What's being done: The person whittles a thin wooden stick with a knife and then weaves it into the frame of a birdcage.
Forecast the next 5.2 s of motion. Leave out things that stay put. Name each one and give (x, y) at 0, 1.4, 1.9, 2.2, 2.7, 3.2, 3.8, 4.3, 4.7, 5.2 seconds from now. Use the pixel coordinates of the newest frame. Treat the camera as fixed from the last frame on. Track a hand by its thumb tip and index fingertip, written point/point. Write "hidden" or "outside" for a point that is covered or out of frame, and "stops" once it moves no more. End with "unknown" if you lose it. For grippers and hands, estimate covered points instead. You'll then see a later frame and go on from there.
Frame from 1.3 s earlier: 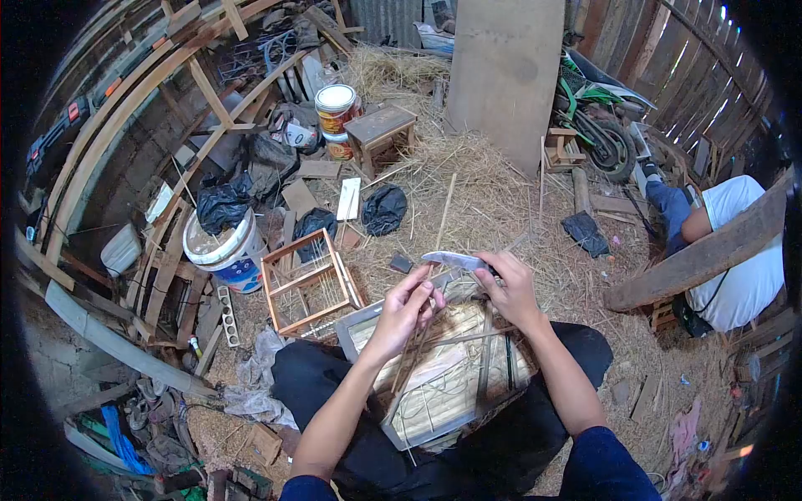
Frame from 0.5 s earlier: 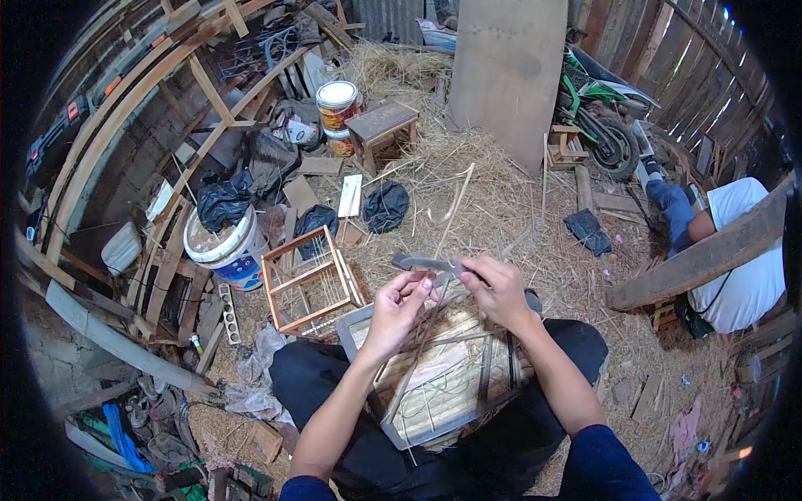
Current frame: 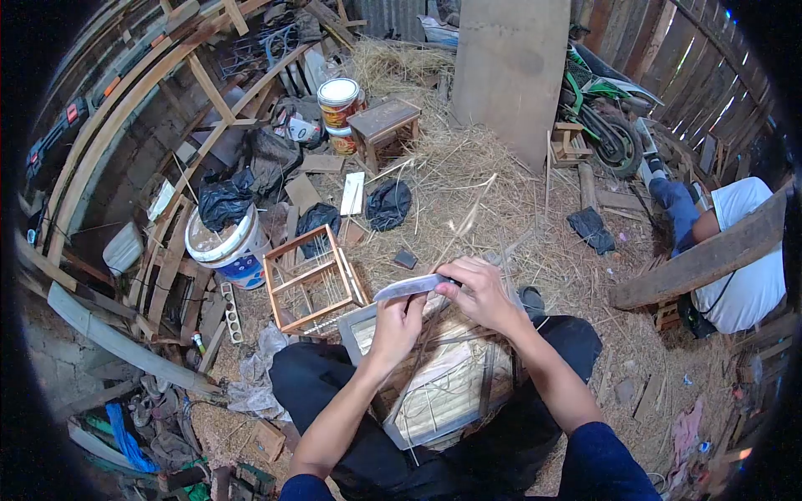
knife with black handle: (424, 284) (440, 288) (441, 291) (540, 197) (439, 270) (426, 287) (493, 229) (476, 245) (445, 258) (429, 276)
thin wooden stick: (426, 288) (440, 287) (443, 286) (429, 313) (390, 280) (423, 285) (426, 302) (418, 294) (424, 281) (421, 282)
left hand: (423, 293)/(428, 286) (438, 296)/(443, 289) (441, 302)/(444, 300) (429, 306)/(435, 304) (388, 278)/(398, 292) (431, 291)/(435, 296) (432, 303)/(435, 314) (420, 289)/(430, 294) (425, 278)/(432, 281) (423, 278)/(430, 283)
right hand: (438, 292)/(439, 273) (449, 297)/(451, 278) (454, 296)/(457, 276) (538, 205)/(540, 203) (450, 280)/(455, 268) (441, 294)/(441, 276) (501, 241)/(511, 233) (480, 254)/(486, 243) (455, 268)/(461, 256) (442, 283)/(443, 268)

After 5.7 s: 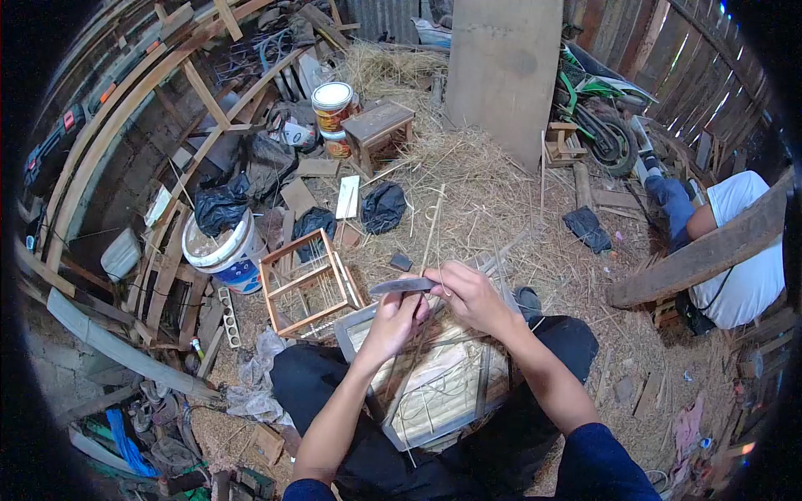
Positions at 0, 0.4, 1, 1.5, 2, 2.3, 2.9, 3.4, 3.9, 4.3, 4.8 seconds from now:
knife with black handle: (417, 284) (413, 289) (478, 216) (476, 220) (482, 249) (472, 268) (430, 290) (413, 292) (509, 199) (478, 236) (452, 278)
thin wooden stick: (417, 288) (415, 291) (433, 320) (399, 283) (409, 281) (425, 283) (431, 287) (409, 288) (401, 296) (405, 275) (432, 283)
left hand: (418, 287)/(426, 293) (417, 294)/(422, 291) (434, 319)/(436, 324) (403, 282)/(410, 287) (410, 277)/(422, 282) (426, 280)/(436, 285) (433, 294)/(438, 294) (411, 297)/(416, 293) (407, 292)/(415, 297) (407, 274)/(416, 282) (435, 280)/(441, 284)
right hand: (434, 294)/(428, 274) (421, 294)/(426, 281) (478, 228)/(482, 229) (484, 233)/(488, 236) (488, 258)/(495, 253) (479, 277)/(486, 269) (442, 294)/(446, 284) (421, 294)/(431, 281) (514, 210)/(517, 217) (488, 247)/(494, 244) (467, 286)/(474, 276)

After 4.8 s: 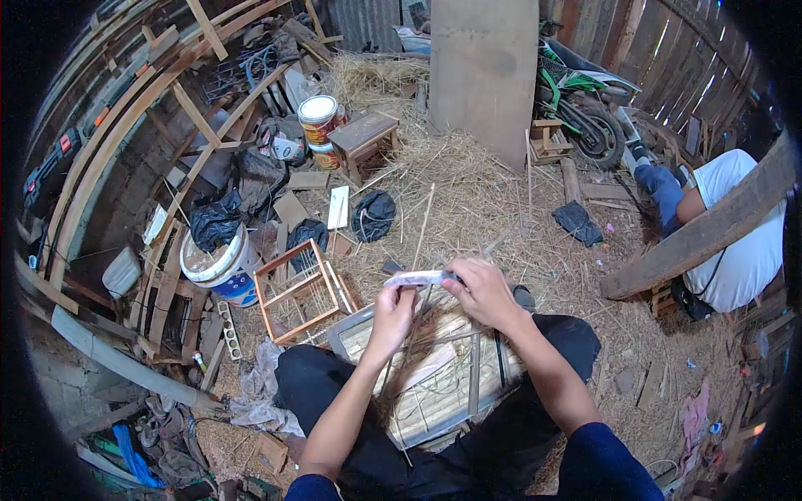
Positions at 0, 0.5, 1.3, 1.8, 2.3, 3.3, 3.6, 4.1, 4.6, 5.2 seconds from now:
knife with black handle: (430, 277) (413, 288) (393, 289) (413, 295) (493, 200) (409, 284) (408, 284) (399, 286) (411, 289) (398, 288)
thin wooden stick: (411, 283) (408, 293) (391, 294) (406, 300) (441, 334) (410, 293) (410, 294) (395, 298) (408, 298) (389, 303)
left hand: (414, 280)/(420, 284) (410, 294)/(418, 292) (393, 297)/(398, 294) (408, 303)/(411, 308) (447, 334)/(448, 332) (412, 293)/(419, 298) (409, 293)/(418, 301) (396, 298)/(406, 296) (410, 299)/(417, 293) (391, 292)/(399, 293)
right hand: (444, 284)/(451, 274) (422, 295)/(427, 283) (403, 294)/(410, 282) (422, 298)/(432, 288) (493, 212)/(499, 220) (422, 292)/(429, 279) (421, 291)/(429, 280) (406, 292)/(417, 283) (423, 292)/(435, 281) (405, 296)/(415, 280)

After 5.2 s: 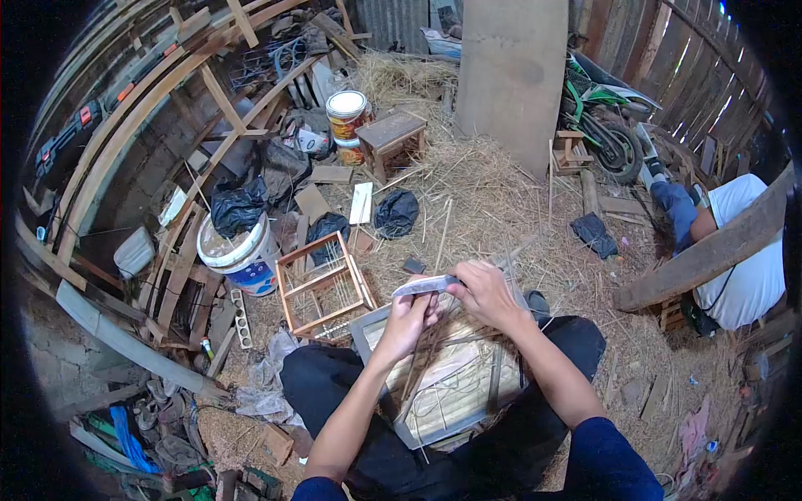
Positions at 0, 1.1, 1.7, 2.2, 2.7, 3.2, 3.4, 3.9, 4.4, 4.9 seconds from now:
knife with black handle: (437, 283) (452, 289) (428, 290) (530, 207) (520, 244) (485, 252) (493, 239) (489, 232) (472, 241) (461, 257)
thin wooden stick: (429, 297) (446, 298) (421, 301) (444, 320) (440, 286) (454, 290) (454, 293) (448, 305) (437, 311) (443, 306)
left hand: (432, 287)/(439, 288) (450, 294)/(454, 288) (424, 297)/(429, 291) (452, 316)/(454, 314) (445, 280)/(451, 279) (461, 280)/(468, 282) (461, 282)/(469, 285) (456, 293)/(461, 290) (446, 300)/(450, 304) (451, 292)/(453, 301)
right hand: (445, 292)/(453, 277) (462, 296)/(471, 282) (435, 296)/(446, 282) (526, 216)/(528, 222) (521, 248)/(519, 255) (495, 257)/(493, 260) (502, 245)/(501, 249) (498, 240)/(501, 251) (482, 250)/(483, 260) (478, 257)/(479, 268)

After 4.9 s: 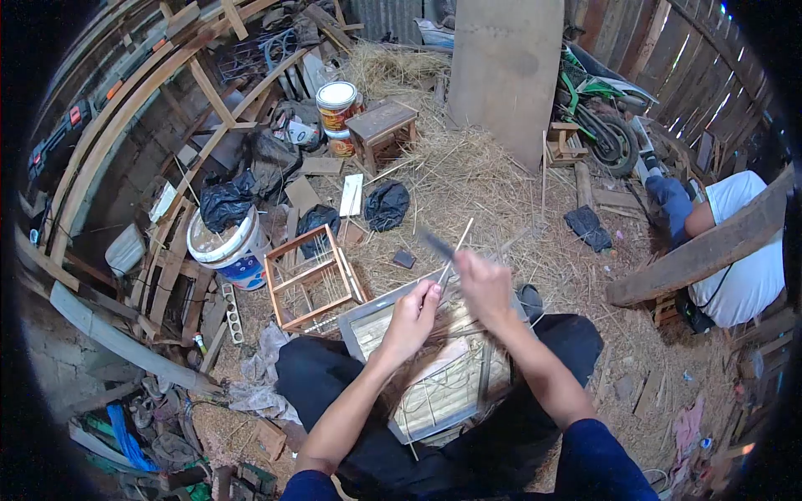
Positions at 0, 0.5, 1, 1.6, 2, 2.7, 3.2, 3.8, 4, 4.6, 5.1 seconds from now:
knife with black handle: (447, 252) (460, 250) (466, 234) (463, 224) (458, 247) (454, 247) (445, 249) (433, 257) (465, 230) (470, 224) (463, 244)
left hand: (437, 288)/(439, 297) (437, 294)/(429, 309) (434, 292)/(427, 304) (435, 288)/(430, 298) (436, 292)/(432, 300) (440, 285)/(436, 293) (436, 282)/(433, 287) (432, 277)/(429, 285) (435, 279)/(432, 285) (437, 280)/(442, 277) (438, 285)/(443, 281)
right hand: (465, 252)/(467, 262) (469, 256)/(473, 265) (472, 243)/(474, 253) (466, 240)/(469, 250) (467, 251)/(470, 259) (464, 254)/(466, 259) (457, 252)/(461, 259) (446, 257)/(454, 266) (469, 240)/(471, 247) (481, 231)/(481, 242) (475, 247)/(481, 263)

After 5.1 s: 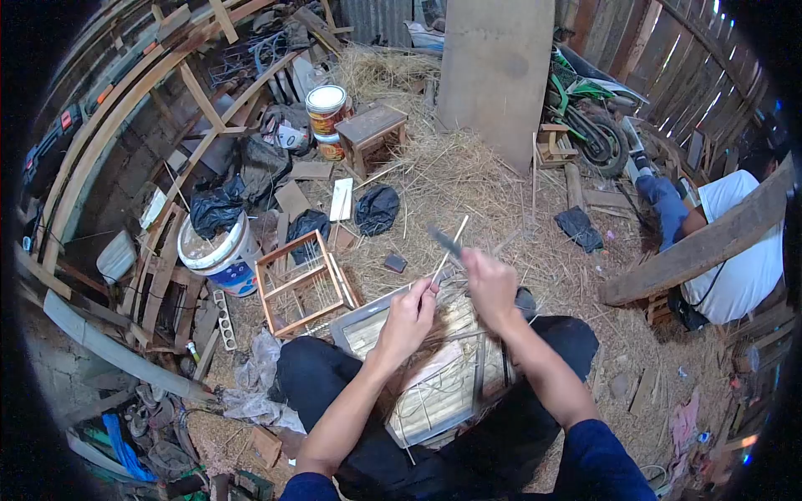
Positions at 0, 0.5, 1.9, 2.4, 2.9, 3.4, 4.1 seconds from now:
knife with black handle: (455, 249) (474, 234) (428, 265) (448, 243) (415, 278) (423, 281) (462, 257)
thin wooden stick: (422, 298) (436, 296) (402, 295) (404, 301) (411, 291) (419, 288) (400, 285)
left hand: (430, 290)/(435, 286) (443, 291)/(444, 277) (409, 290)/(410, 279) (414, 298)/(413, 287) (412, 288)/(418, 296) (423, 285)/(428, 289) (400, 280)/(400, 303)
right hand: (467, 252)/(473, 267) (484, 240)/(485, 248) (438, 270)/(447, 272) (453, 255)/(462, 262) (428, 282)/(432, 275) (437, 283)/(447, 272) (471, 264)/(479, 262)

